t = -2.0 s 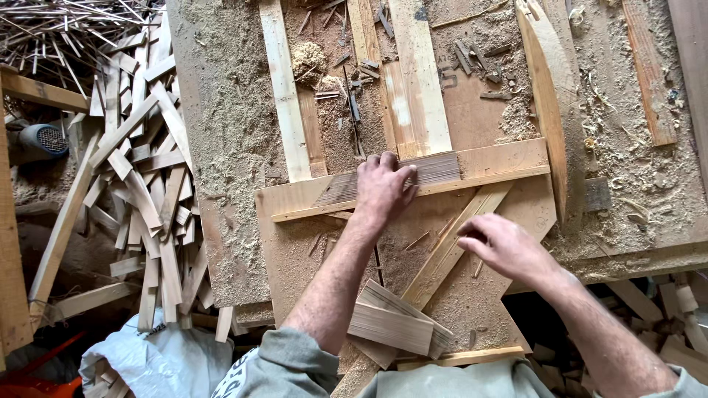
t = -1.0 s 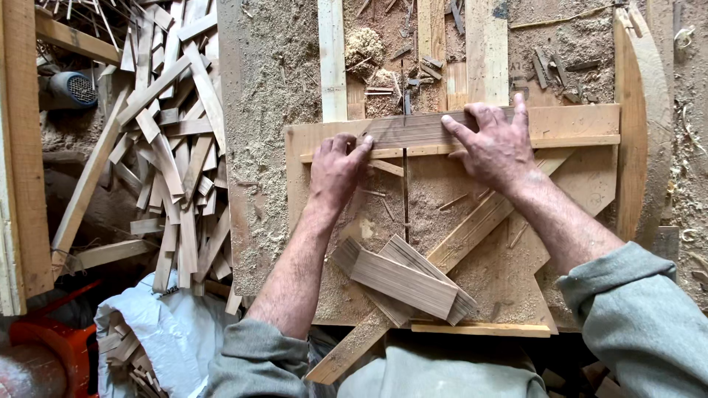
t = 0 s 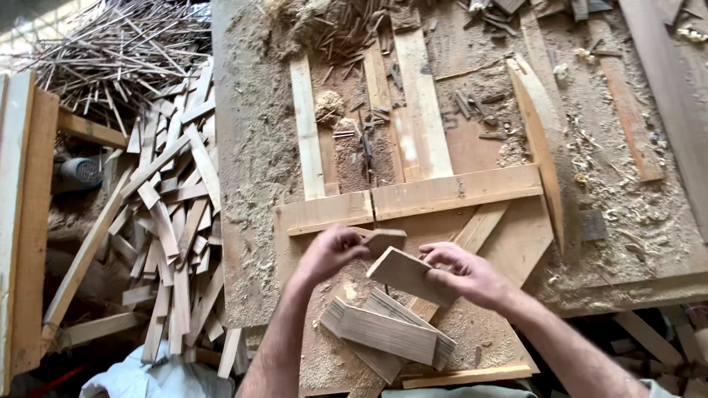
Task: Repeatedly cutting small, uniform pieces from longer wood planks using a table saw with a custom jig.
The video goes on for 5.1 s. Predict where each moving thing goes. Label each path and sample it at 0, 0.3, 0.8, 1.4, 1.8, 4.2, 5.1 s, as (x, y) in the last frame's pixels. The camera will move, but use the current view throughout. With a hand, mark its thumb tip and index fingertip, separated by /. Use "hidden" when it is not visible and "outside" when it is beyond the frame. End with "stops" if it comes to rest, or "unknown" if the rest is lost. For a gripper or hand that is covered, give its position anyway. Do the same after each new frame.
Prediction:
short brown wood slat: (412, 276) (507, 201) (389, 314) (402, 337) outside hidden hidden
stack of short cut wood pieces: (387, 333) (387, 333) (356, 323) (360, 317) outside hidden hidden
long grey-brown wood plank: (669, 99) (669, 99) hidden hidden hidden outside (253, 298)
left hand: (367, 256)/(360, 251) (381, 278)/(380, 275) (363, 341)/(346, 343) (372, 343)/(362, 334) outside unknown
right hand: (430, 278)/(426, 272) (520, 209)/(509, 199) (397, 327)/(407, 302) (393, 347)/(409, 313) outside outside (419, 277)/(424, 259)

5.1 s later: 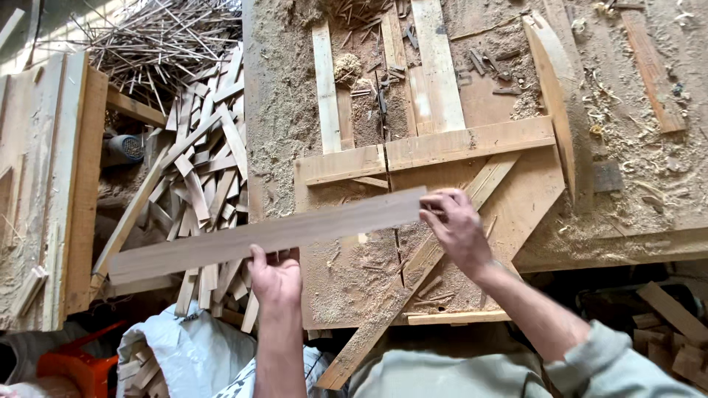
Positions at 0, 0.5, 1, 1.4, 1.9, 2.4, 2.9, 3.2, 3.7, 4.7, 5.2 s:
wooden crosscut sled jig: (415, 232) (415, 232) (415, 232) (419, 218) (420, 186) (420, 188) (420, 233) (420, 233) (422, 234) (422, 222) (418, 225)
long grey-brown wood plank: (271, 234) (264, 182) (267, 174) (271, 175) (270, 143) (270, 142) (310, 177) (334, 177) (330, 176) (301, 174) (361, 172)
short rectangular cut wood piece: hidden hidden hidden hidden hidden hidden hidden hidden hidden (423, 150) (394, 282)
left hand: (251, 248)/(253, 249) (255, 198)/(252, 203) (303, 175)/(284, 163) (361, 196)/(366, 164) (355, 159)/(362, 133) (356, 162)/(363, 130) (409, 187)/(412, 164) (443, 179)/(445, 162) (359, 205)/(360, 168) (347, 191)/(353, 163) (421, 182)/(423, 162)
right hand: (423, 215)/(428, 199) (386, 181)/(383, 162) (381, 186)/(378, 163) (417, 181)/(418, 160) (434, 136)/(435, 127) (433, 140)/(435, 133) (489, 190)/(483, 182) (494, 182)/(493, 161) (435, 181)/(424, 149) (435, 146)/(436, 136) (449, 229)/(449, 226)

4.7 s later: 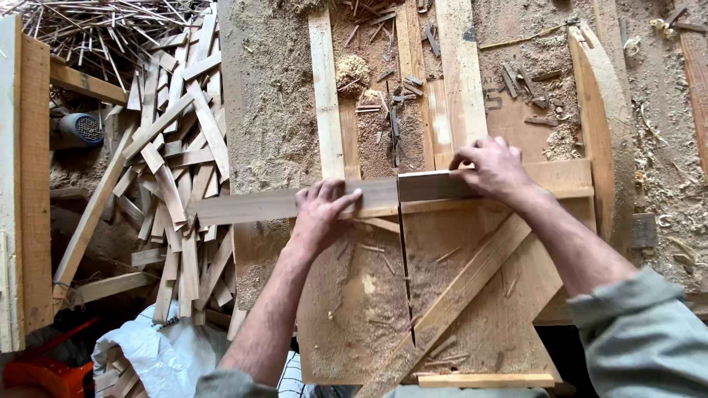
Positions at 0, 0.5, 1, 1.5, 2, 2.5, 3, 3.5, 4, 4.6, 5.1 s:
wooden crosscut sled jig: (437, 271) (434, 279) (434, 279) (430, 217) (433, 252) (434, 273) (434, 273) (434, 273) (436, 231) (436, 267) (424, 290)
long grey-brown wood plank: (297, 203) (369, 204) (383, 206) (377, 142) (334, 183) (365, 195) (433, 192) (427, 200) (411, 136) (422, 187) (420, 338)
short rectangular cut wood piece: (440, 185) (398, 293) stops
short rectangular cut wood piece: hidden hidden hidden hidden (437, 168) (420, 226) (403, 280) (388, 331) stops
small square wood offcut: hidden hidden hidden hidden hidden hidden hidden hidden hidden (372, 189) (382, 206)
left hand: (349, 222)/(357, 193) (435, 217)/(437, 194) (413, 236)/(415, 202) (342, 178)/(348, 148) (343, 205)/(351, 175) (378, 228)/(376, 198) (446, 211)/(443, 191) (396, 242)/(388, 206) (364, 181)/(365, 157) (363, 221)/(366, 197) (401, 211)/(358, 192)
right hand: (454, 180)/(456, 166) (467, 284)/(466, 276) (444, 223)/(433, 183) (442, 155)/(430, 126) (448, 170)/(446, 149) (474, 312)/(457, 316) (485, 294)/(477, 279) (447, 222)/(437, 189) (443, 161)/(429, 130) (437, 190)/(435, 160) (426, 318)/(424, 308)

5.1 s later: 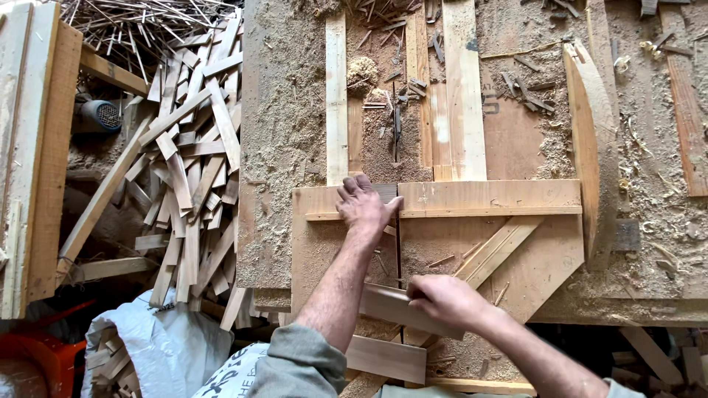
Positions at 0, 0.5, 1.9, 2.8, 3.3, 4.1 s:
long grey-brown wood plank: (409, 312) (418, 327) outside hidden hidden hidden
short rectangular cut wood piece: (382, 291) (382, 291) (358, 390) hidden hidden hidden
small square wood offcut: (383, 196) (370, 229) hidden hidden hidden hidden
left hand: (401, 201)/(361, 181) (382, 236)/(352, 216) (338, 397)/(348, 377) outside outside outside
right hand: (416, 300)/(416, 291) (389, 219)/(377, 223) outside/(377, 385) outside outside outside

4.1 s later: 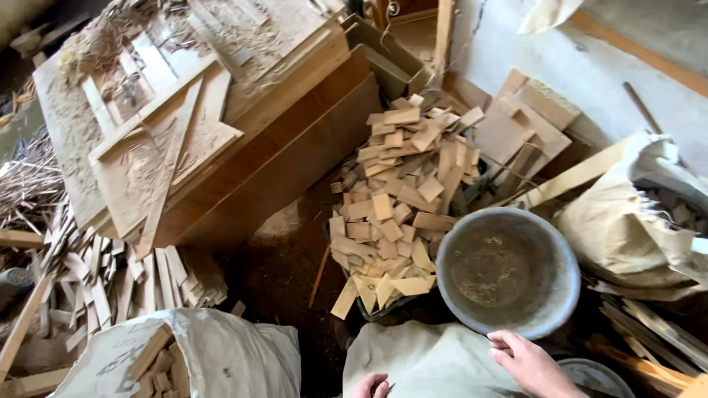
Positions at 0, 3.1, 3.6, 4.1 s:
right hand: (491, 353)/(488, 340) (664, 329)/(651, 313) (631, 337)/(619, 330) (633, 355)/(619, 348)

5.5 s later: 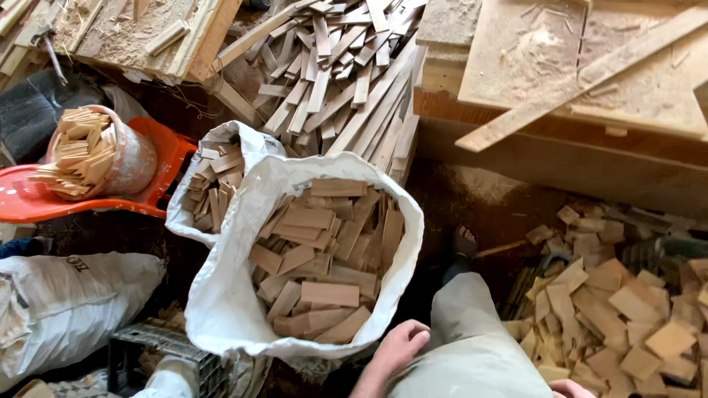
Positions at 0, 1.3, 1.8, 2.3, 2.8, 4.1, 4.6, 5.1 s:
wooden crosscut sled jig: (597, 55) (598, 4) outside outside outside hidden hidden hidden
bunch of pale wood planks: (322, 39) (322, 39) (322, 39) (322, 39) (322, 39) (326, 43) (328, 34) (337, 46)
left hand: (425, 331)/(427, 329) (390, 171)/(394, 179) (403, 175)/(406, 182) (416, 148)/(417, 156) (411, 164)/(414, 171) (337, 68)/(329, 90) (339, 59)/(337, 77) (353, 71)/(353, 87)

